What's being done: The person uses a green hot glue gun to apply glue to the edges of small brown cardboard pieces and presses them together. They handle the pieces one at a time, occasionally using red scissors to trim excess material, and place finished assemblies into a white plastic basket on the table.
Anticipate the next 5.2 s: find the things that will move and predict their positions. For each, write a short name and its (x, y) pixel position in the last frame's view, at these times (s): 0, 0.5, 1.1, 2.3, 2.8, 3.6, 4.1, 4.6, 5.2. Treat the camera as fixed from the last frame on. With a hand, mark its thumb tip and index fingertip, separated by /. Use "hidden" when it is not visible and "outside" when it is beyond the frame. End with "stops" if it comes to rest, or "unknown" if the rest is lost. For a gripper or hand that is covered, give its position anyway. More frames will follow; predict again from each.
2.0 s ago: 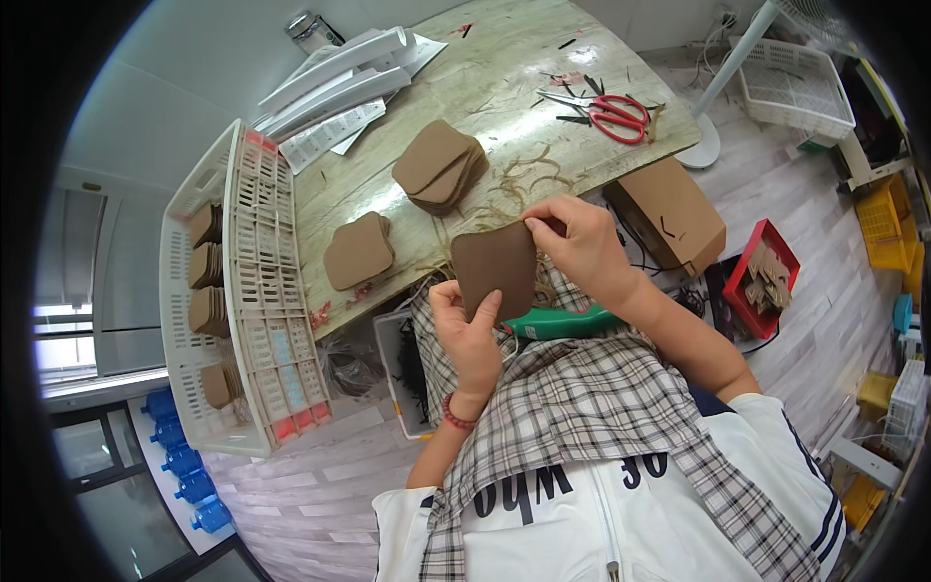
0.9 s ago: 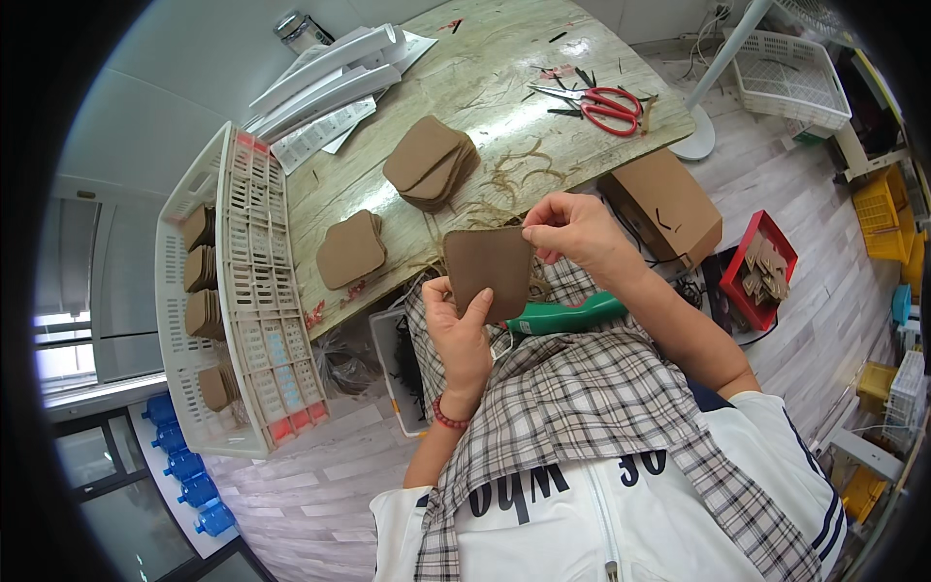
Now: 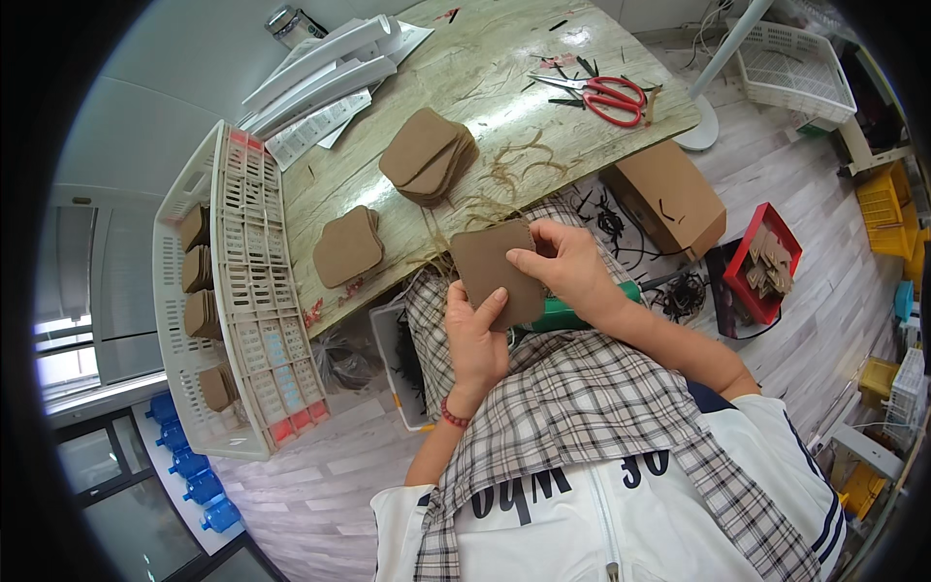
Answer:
brown rounded pad: (498, 272) (524, 305) (532, 315) (532, 323) (513, 301) (480, 305) (443, 288) (443, 293) (469, 305)
left hand: (497, 288)/(479, 274) (490, 260)/(494, 250) (496, 275)/(502, 263) (516, 288)/(519, 288) (476, 278)/(457, 258) (478, 284)/(467, 278) (479, 313)/(491, 305) (454, 280)/(442, 270) (456, 286)/(449, 266)
right hand: (513, 257)/(514, 247) (519, 284)/(523, 276) (521, 297)/(522, 283) (514, 291)/(516, 293) (523, 274)/(523, 279) (518, 250)/(524, 243) (526, 240)/(522, 247) (515, 243)/(516, 245) (516, 255)/(523, 248)

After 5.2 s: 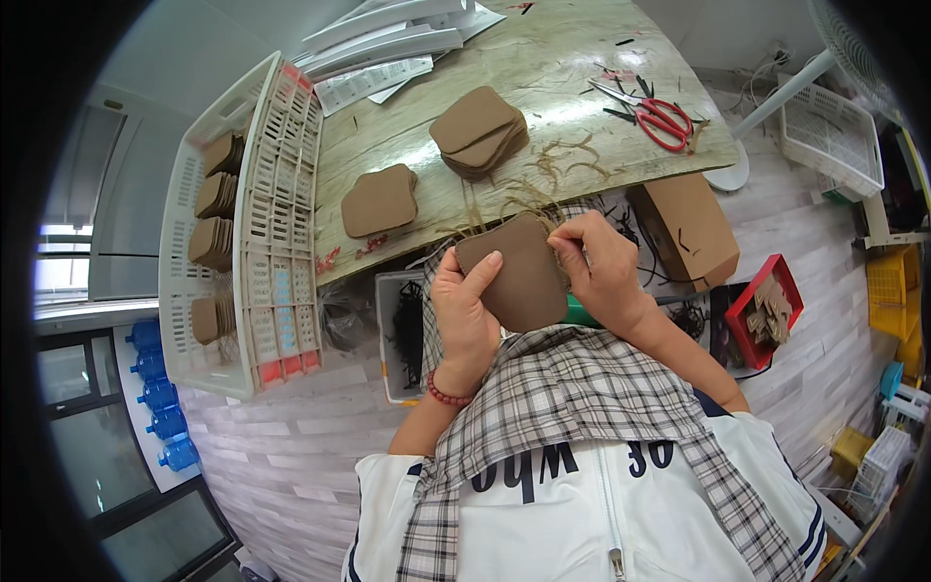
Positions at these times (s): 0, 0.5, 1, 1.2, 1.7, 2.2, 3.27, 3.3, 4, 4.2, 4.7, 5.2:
brown rounded pad: (514, 274) (517, 278) (522, 279) (523, 281) (560, 123) outside stops
green electric hand tool: (580, 311) (580, 311) (580, 311) (580, 311) (580, 311) (580, 311) (596, 278) (600, 271) (595, 223) (595, 218) (605, 192) (631, 207)
brown rounded pad: (471, 118) (471, 118) (471, 118) (471, 118) (471, 118) (471, 118) (430, 145) (431, 144) (443, 129) (453, 134) (506, 157) (504, 177)
left hand: (493, 257)/(489, 238) (505, 257)/(495, 251) (509, 259)/(500, 250) (508, 259)/(499, 248) (475, 243)/(475, 231) (444, 193)/(442, 182) (441, 159)/(424, 143) (442, 160)/(424, 144) (446, 148)/(438, 130) (457, 149)/(449, 131) (516, 171)/(506, 146) (497, 193)/(490, 166)
right hand: (556, 241)/(565, 236) (550, 229)/(551, 224) (564, 224)/(543, 223) (549, 239)/(538, 240) (586, 110)/(584, 118) (598, 120)/(601, 118) (601, 298)/(604, 293) (606, 292)/(607, 287) (597, 238)/(594, 225) (598, 236)/(596, 221) (610, 211)/(608, 204) (639, 223)/(632, 221)

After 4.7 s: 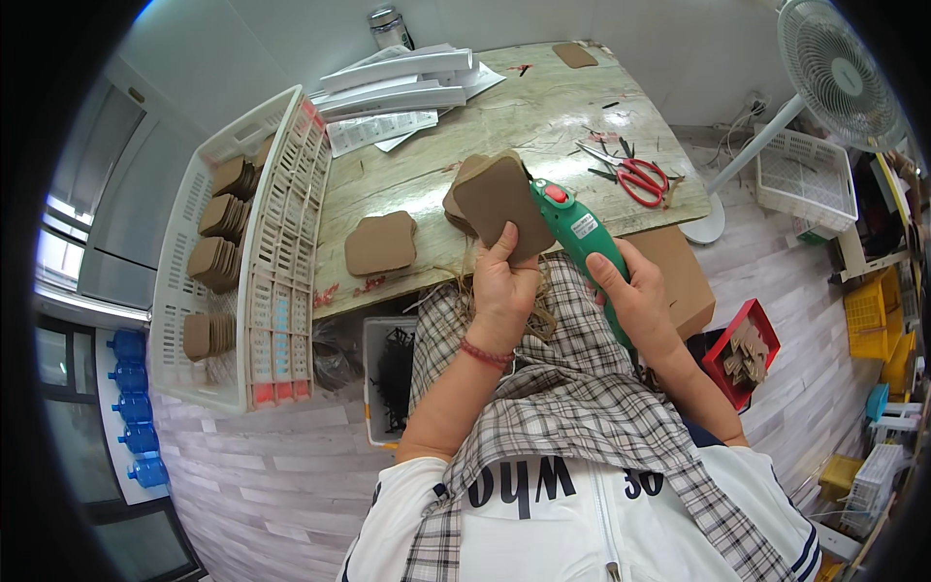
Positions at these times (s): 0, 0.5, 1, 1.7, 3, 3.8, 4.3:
green electric hand tool: (586, 242) (609, 255) (593, 275) (592, 297) (580, 283) (594, 273) (583, 260)
brown rounded pad: (502, 210) (498, 228) (506, 264) (472, 287) (377, 244) stops
brown rounded pad: (465, 178) (465, 178) (465, 178) (465, 178) (465, 178) (503, 166) (486, 169)
left hand: (509, 223)/(501, 201) (490, 243)/(485, 218) (498, 278)/(500, 249) (460, 270)/(454, 259) (356, 231)/(344, 218) (471, 194)/(455, 198) (471, 195)/(460, 181)
right hand: (590, 258)/(589, 254) (616, 269)/(609, 269) (598, 293)/(599, 279) (597, 308)/(595, 308) (588, 297)/(585, 299) (595, 287)/(594, 287) (583, 276)/(583, 268)

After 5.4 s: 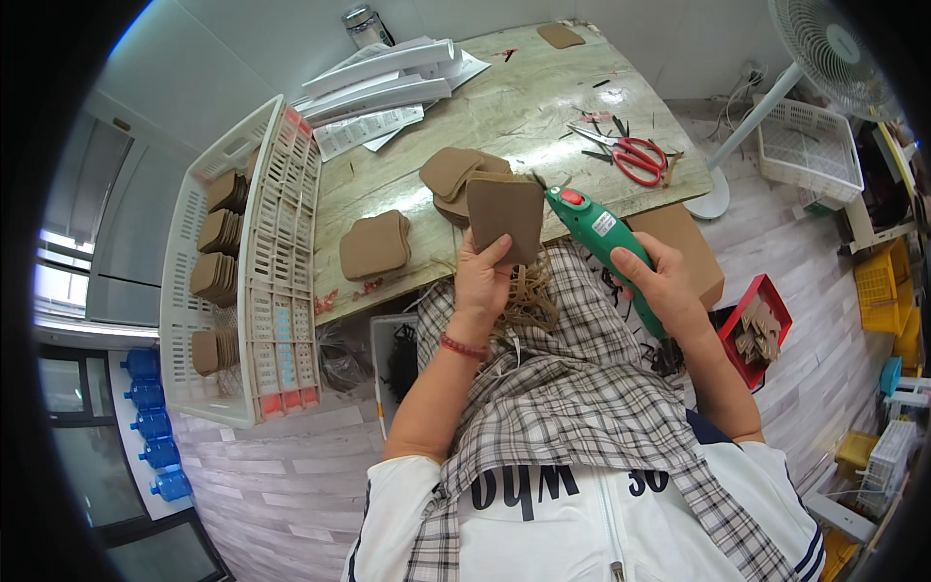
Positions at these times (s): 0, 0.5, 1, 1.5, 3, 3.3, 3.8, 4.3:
green electric hand tool: (607, 236) (597, 265) (595, 276) (592, 294) (582, 274) (596, 277) (594, 265) (603, 248)
brown rounded pad: (505, 218) (504, 248) (488, 278) (471, 287) (379, 243) stops
brown rounded pad: (451, 170) (451, 170) (451, 170) (451, 170) (451, 170) (446, 177) (434, 153) (483, 174)
left hand: (507, 236)/(496, 213) (494, 265)/(496, 236) (474, 279)/(470, 263) (462, 268)/(460, 258) (410, 165)/(446, 127) (428, 187)/(455, 146) (417, 163)/(410, 151) (494, 188)/(472, 169)
right hand: (614, 253)/(609, 253) (602, 284)/(605, 266) (606, 288)/(601, 291) (600, 304)/(597, 303) (594, 287)/(591, 287) (602, 291)/(600, 290) (601, 280)/(599, 279) (605, 264)/(603, 260)

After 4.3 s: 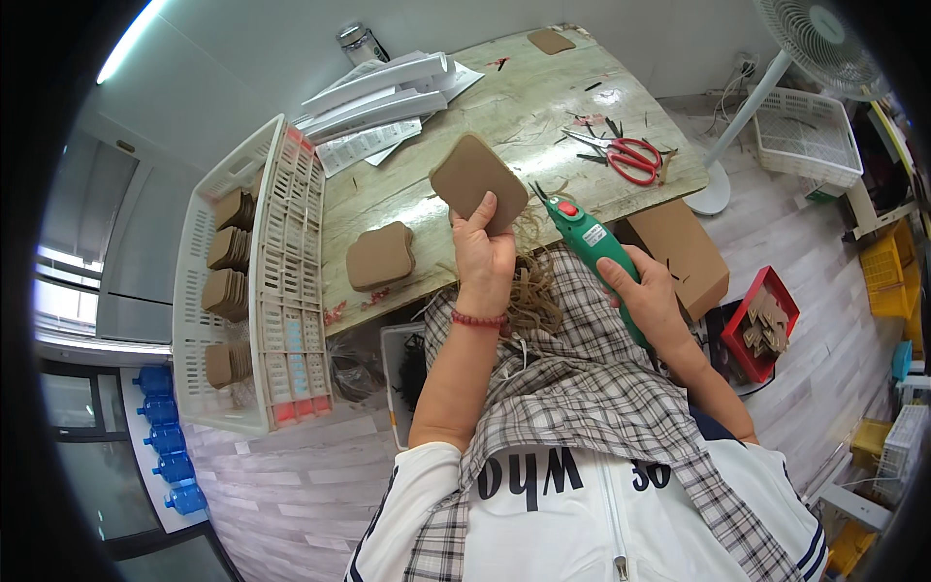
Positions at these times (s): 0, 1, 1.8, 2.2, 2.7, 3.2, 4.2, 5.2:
green electric hand tool: (599, 249) (610, 232) (600, 268) (601, 280) (598, 292) (591, 297) (600, 278) (607, 271)
brown rounded pad: (479, 183) (527, 220) (525, 271) (493, 277) (486, 289) (508, 306) (378, 256) (378, 256)
left hand: (491, 196)/(469, 178) (540, 240)/(524, 211) (514, 289)/(521, 249) (483, 272)/(474, 256) (479, 271)/(474, 262) (507, 296)/(505, 280) (484, 209)/(449, 197) (488, 210)/(462, 188)
right hand: (601, 263)/(600, 261) (614, 247)/(612, 248) (605, 285)/(609, 281) (611, 292)/(611, 297) (605, 302)/(605, 304) (597, 307)/(597, 309) (606, 288)/(607, 291) (610, 281)/(616, 290)

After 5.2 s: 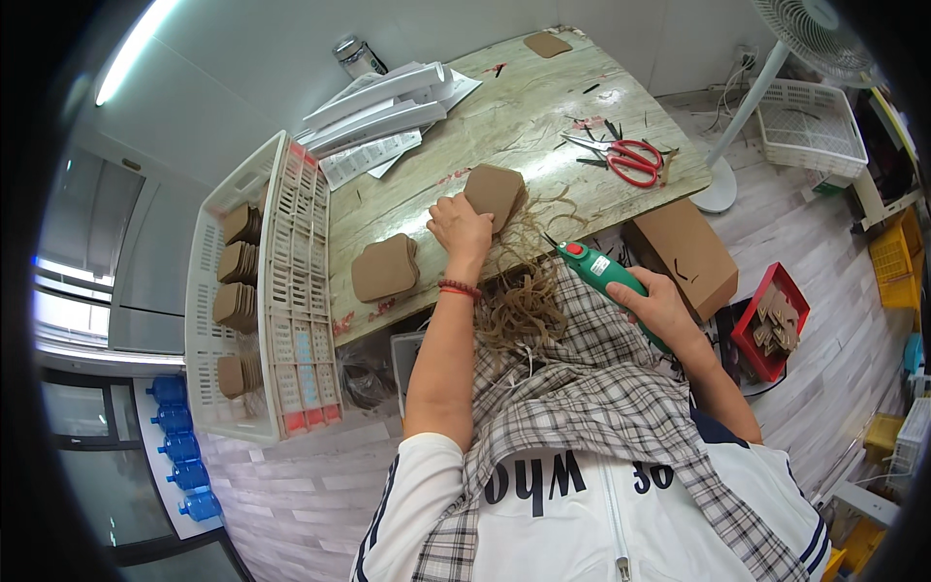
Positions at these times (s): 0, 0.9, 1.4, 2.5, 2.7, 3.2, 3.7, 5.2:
green electric hand tool: (608, 276) (573, 239) (572, 236) (598, 262) (592, 263) (594, 279) (586, 298) (584, 287)
brown rounded pad: (492, 195) (440, 182) (466, 187) (497, 250) (511, 267) (496, 290) (472, 296) (385, 265)
left hand: (490, 219)/(463, 198) (454, 194)/(438, 182) (481, 200)/(462, 186) (491, 268)/(490, 238) (502, 283)/(502, 248) (482, 296)/(487, 275) (456, 280)/(455, 269) (362, 253)/(336, 240)
right hand: (611, 287)/(618, 295) (578, 255)/(580, 252) (575, 252)/(578, 249) (604, 278)/(608, 266) (597, 280)/(600, 272) (601, 288)/(602, 295) (594, 307)/(593, 310) (591, 298)/(594, 299)

